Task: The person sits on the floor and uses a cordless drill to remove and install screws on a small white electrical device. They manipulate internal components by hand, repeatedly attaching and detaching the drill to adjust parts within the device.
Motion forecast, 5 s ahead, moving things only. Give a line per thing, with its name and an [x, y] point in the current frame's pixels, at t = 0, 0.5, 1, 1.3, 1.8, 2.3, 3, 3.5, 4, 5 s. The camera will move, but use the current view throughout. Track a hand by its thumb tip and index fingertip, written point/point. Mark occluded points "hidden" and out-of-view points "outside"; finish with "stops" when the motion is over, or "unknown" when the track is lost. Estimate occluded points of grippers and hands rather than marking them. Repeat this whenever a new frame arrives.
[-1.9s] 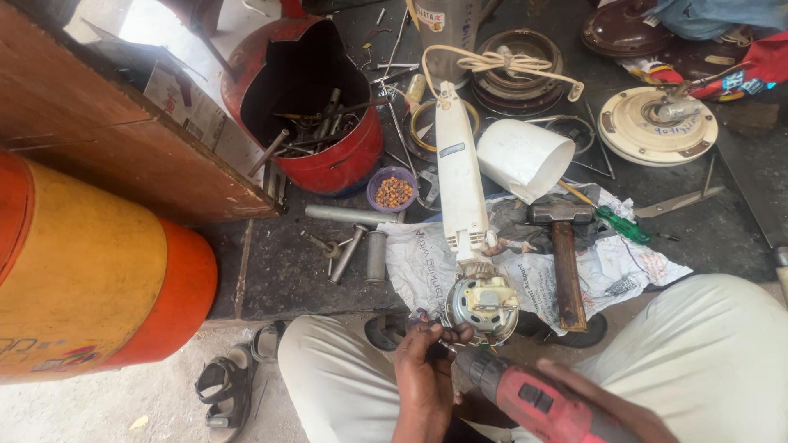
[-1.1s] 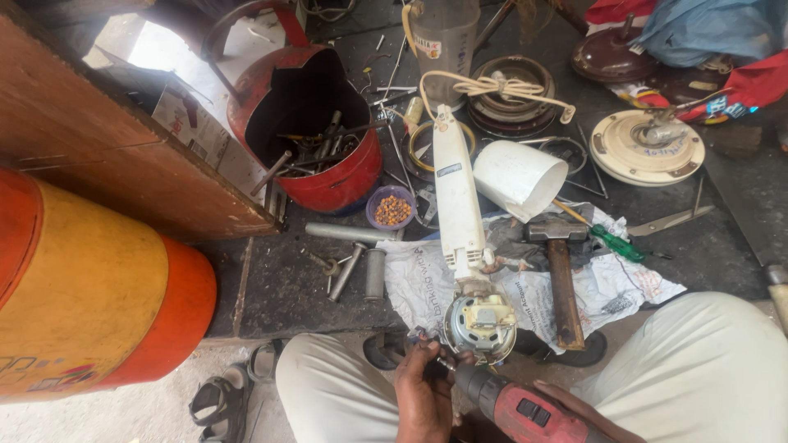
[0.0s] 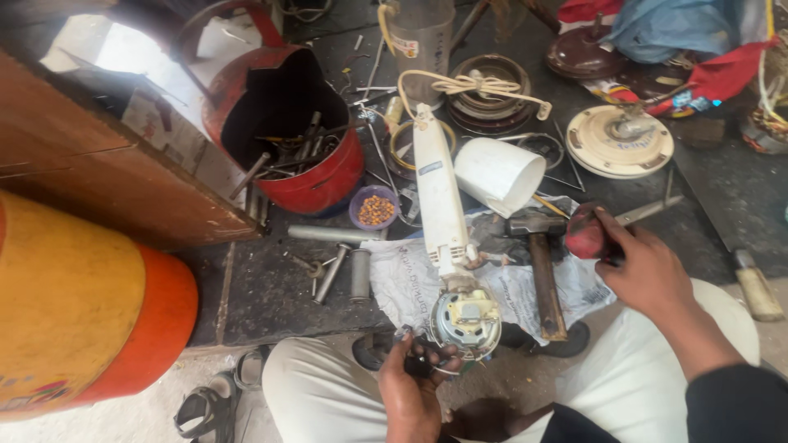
red and black cordless drill: [591, 236] [582, 220] stops
small black wired component: [420, 363] [420, 367] [427, 363] [430, 364] [438, 367] [436, 368] [433, 361] hidden hidden hidden
left hand: [403, 340]/[418, 347] [403, 340]/[413, 350] [412, 341]/[424, 357] [413, 341]/[430, 360] [417, 339]/[433, 361] [419, 338]/[434, 360] [423, 334]/[438, 332] [455, 337]/[446, 326] [464, 351]/[459, 345] [464, 342]/[464, 339]
right hand: [600, 267]/[602, 209] [455, 376]/[453, 357] [445, 379]/[437, 360] [445, 381]/[447, 365] [451, 388]/[451, 368] [450, 387]/[448, 372] [488, 356]/[478, 351] [493, 351]/[485, 344] [477, 350]/[470, 345] [475, 343]/[475, 333]

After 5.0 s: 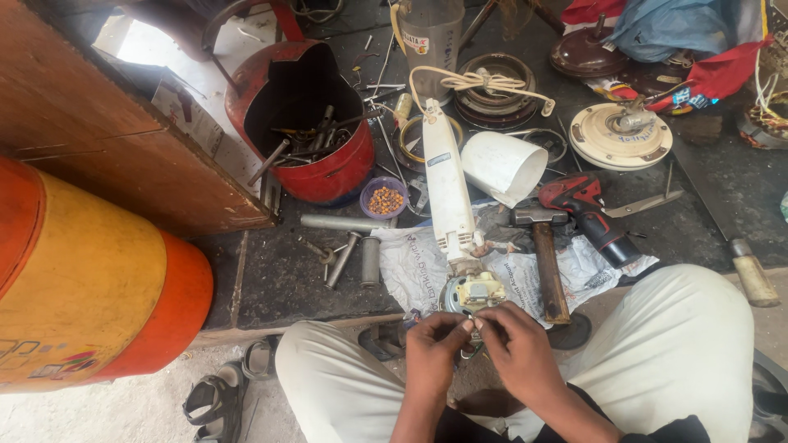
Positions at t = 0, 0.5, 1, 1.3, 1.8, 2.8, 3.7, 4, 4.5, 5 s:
left hand: [471, 324]/[470, 322] [465, 307]/[463, 304] [466, 308]/[461, 303] [462, 308]/[461, 302] [465, 307]/[462, 300] [464, 310]/[461, 300] [469, 307]/[466, 301] [470, 307]/[468, 304] [470, 308]/[465, 306] [463, 308]/[464, 301]
right hand: [481, 325]/[481, 316] [487, 314]/[485, 304] [492, 312]/[489, 303] [496, 308]/[496, 300] [492, 307]/[494, 288] [488, 308]/[486, 283] stops

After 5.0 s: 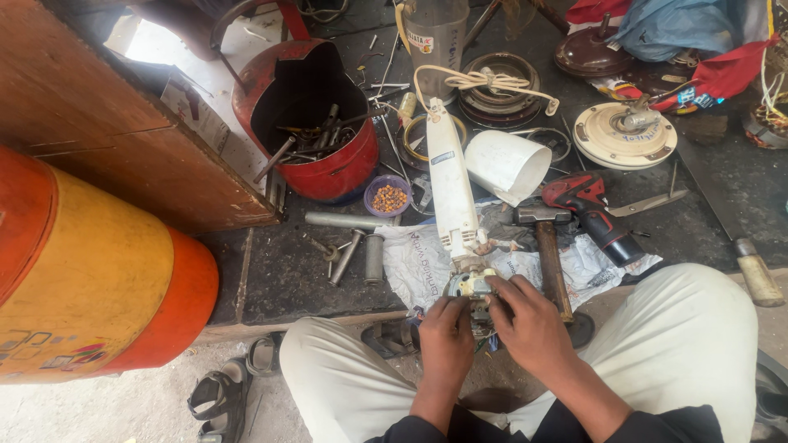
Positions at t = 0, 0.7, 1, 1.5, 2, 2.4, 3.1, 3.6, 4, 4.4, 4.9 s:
left hand: [465, 306]/[466, 298] [463, 302]/[463, 290] [473, 308]/[468, 303] [470, 307]/[466, 295] [454, 308]/[449, 301] [454, 311]/[453, 302] [469, 304]/[467, 299] [471, 304]/[467, 299] [471, 303]/[467, 299] [469, 305]/[468, 306] [417, 298]/[418, 301]
right hand: [492, 303]/[490, 278] [497, 300]/[493, 277] [496, 300]/[492, 277] [493, 301]/[488, 281] [503, 302]/[501, 293] stops

